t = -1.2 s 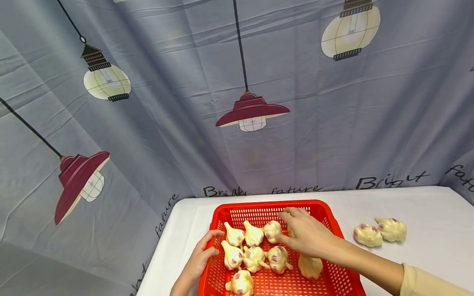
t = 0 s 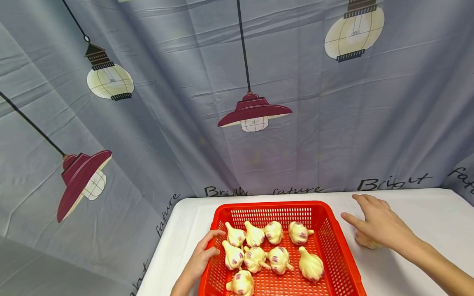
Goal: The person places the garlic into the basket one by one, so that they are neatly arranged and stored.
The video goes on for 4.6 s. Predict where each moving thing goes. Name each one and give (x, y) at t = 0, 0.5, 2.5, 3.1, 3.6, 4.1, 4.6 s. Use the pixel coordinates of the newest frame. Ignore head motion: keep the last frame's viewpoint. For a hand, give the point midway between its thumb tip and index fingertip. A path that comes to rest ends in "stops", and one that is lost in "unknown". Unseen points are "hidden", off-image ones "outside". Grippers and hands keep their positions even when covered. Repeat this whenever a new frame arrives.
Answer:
garlic bulb with purple streaks: (395, 233) (395, 233) (400, 228) (372, 219) (337, 228) (314, 240) (295, 260)
right hand: (353, 206) (380, 207) (399, 218) (371, 210) (335, 221) (312, 236) (292, 256)

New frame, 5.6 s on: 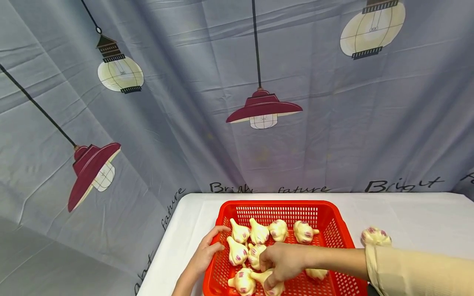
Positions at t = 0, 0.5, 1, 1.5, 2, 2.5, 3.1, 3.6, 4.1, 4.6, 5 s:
right hand: (272, 280) (270, 286) (270, 280) (278, 259) (290, 225) (325, 216) (374, 215) (388, 226) (383, 230) (378, 233) (372, 232)

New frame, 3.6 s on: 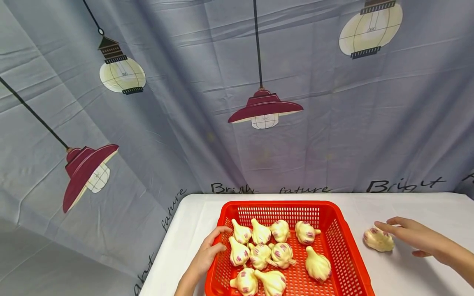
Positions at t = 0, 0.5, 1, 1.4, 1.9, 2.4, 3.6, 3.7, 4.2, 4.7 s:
garlic bulb with purple streaks: (378, 240) (378, 240) (379, 241) (377, 240) (376, 241) (381, 235) (367, 221) (363, 221) (340, 238) (323, 253)
right hand: (390, 225) (385, 229) (380, 231) (374, 231) (373, 231) (376, 228) (364, 211) (360, 212) (336, 229) (319, 246)

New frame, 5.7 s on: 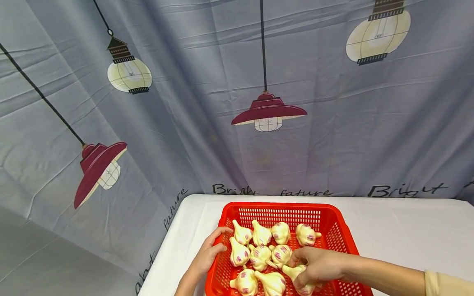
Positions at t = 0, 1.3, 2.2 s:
right hand: (301, 279) (298, 290) (298, 287)

